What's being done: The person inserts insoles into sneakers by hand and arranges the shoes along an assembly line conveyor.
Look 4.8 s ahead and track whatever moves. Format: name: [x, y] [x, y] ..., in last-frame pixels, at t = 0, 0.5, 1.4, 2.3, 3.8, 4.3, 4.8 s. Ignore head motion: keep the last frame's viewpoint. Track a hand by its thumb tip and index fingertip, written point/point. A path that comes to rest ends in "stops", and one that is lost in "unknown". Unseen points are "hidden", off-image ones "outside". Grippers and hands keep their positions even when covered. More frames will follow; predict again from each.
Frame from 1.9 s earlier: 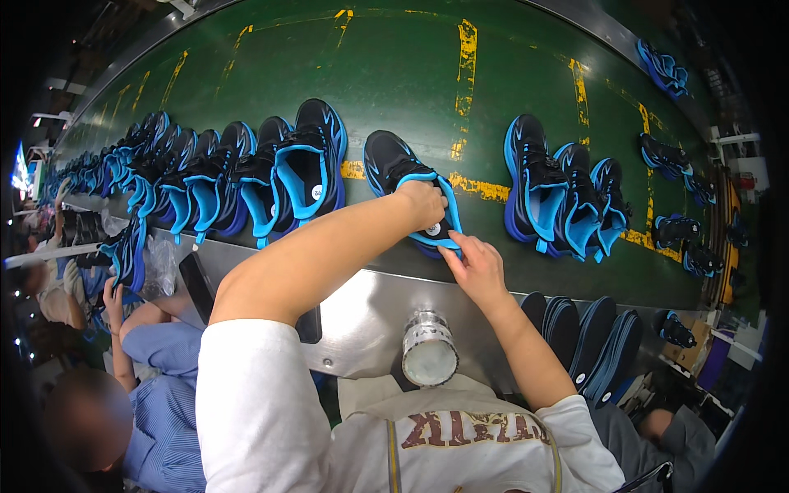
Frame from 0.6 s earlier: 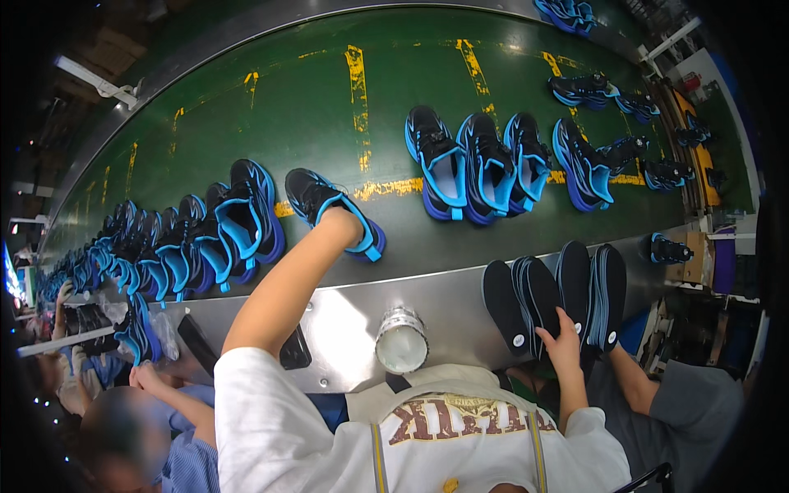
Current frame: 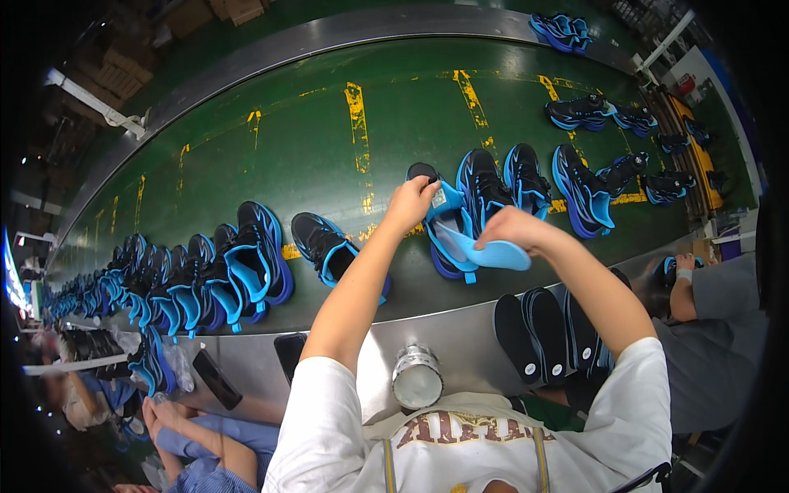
black and blue sneaker: [485, 195] [485, 195] [485, 195] [485, 195] [485, 195] [485, 195] [502, 211]
black insole with blue underside: [483, 250] [444, 234] [440, 232] [456, 235] stops
black insole with blue underside: hidden hidden hidden [566, 313] [583, 319] [595, 316] [591, 210]
left hand: [437, 182]/[428, 184] [431, 196]/[423, 201] [427, 198]/[421, 211] [439, 249]/[437, 233] [410, 212]/[406, 206] [457, 194]/[446, 173] [503, 166]/[490, 159]
right hand: [475, 247]/[479, 247] [450, 257]/[459, 247] [451, 253]/[451, 248] [472, 307]/[473, 301] [540, 353]/[554, 336] [554, 358]/[565, 332] [584, 245]/[588, 246]

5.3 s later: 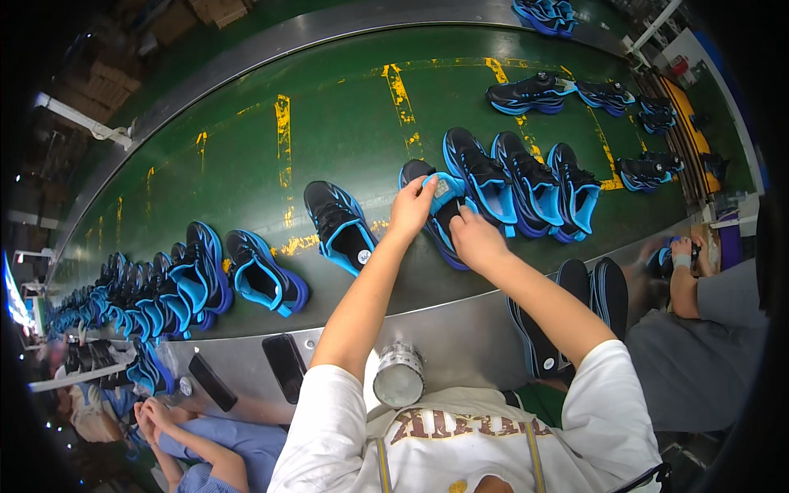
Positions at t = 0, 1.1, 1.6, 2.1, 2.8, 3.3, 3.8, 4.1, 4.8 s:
black and blue sneaker: [439, 213] [445, 219] [446, 217] [443, 231] [430, 221] stops
black and blue sneaker: [481, 180] [481, 180] [481, 180] [481, 180] [481, 180] [481, 180] [471, 199] stops
black insole with blue underside: [449, 222] [456, 221] [457, 228] [464, 236] stops
black insole with blue underside: hidden hidden hidden [557, 307] [557, 308] [585, 271] [528, 231] [489, 202] hidden
left hand: [435, 180]/[430, 181] [436, 191]/[434, 189] [444, 205]/[435, 187] [450, 242]/[447, 228] [414, 207]/[414, 198] [501, 176]/[481, 155] [476, 161]/[463, 171] [471, 161]/[466, 177] [487, 164]/[481, 182]
right hand: [457, 236]/[461, 228] [469, 247]/[469, 240] [461, 261]/[478, 262] [481, 304]/[482, 293] [552, 332]/[566, 308] [589, 304]/[592, 292] [513, 231]/[516, 229] [492, 215]/[493, 214] [503, 211]/[504, 211]

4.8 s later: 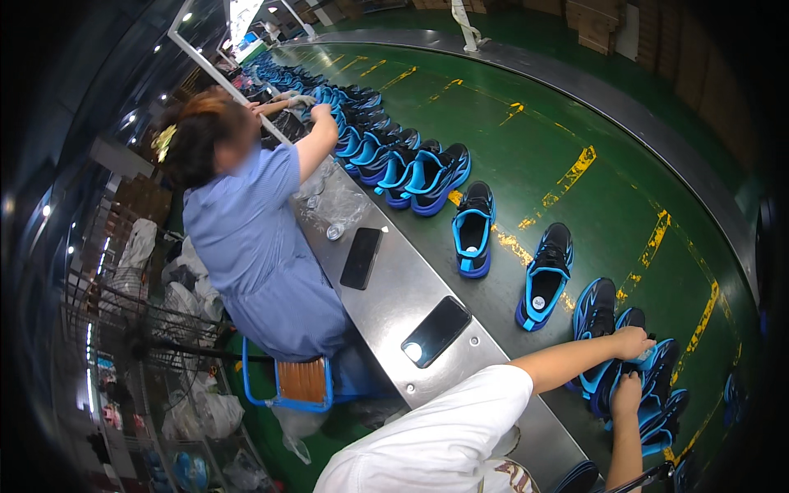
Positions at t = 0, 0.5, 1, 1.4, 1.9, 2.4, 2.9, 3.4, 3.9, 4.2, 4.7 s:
black and blue sneaker: [657, 377] [657, 377] [657, 377] [657, 377] [657, 377] [657, 377] [657, 377] [657, 377] [655, 380] [670, 417] [666, 462]
left hand: [654, 345]/[637, 352] [636, 335]/[632, 336] [640, 343]/[627, 341] [638, 367]/[639, 350] [641, 363]/[640, 346] [642, 348]/[652, 335] [625, 359]/[632, 348] [621, 346]/[625, 342] [577, 431]/[556, 427] [531, 459]/[536, 456] [536, 450]/[550, 450]
right hand: [623, 385]/[623, 387] [606, 362]/[603, 363] [589, 368]/[594, 357] [601, 353]/[604, 340] [599, 358]/[600, 352] [597, 408]/[605, 402] [596, 413]/[602, 410] [587, 406]/[594, 395] [611, 415]/[625, 409] [645, 443]/[652, 443] outside

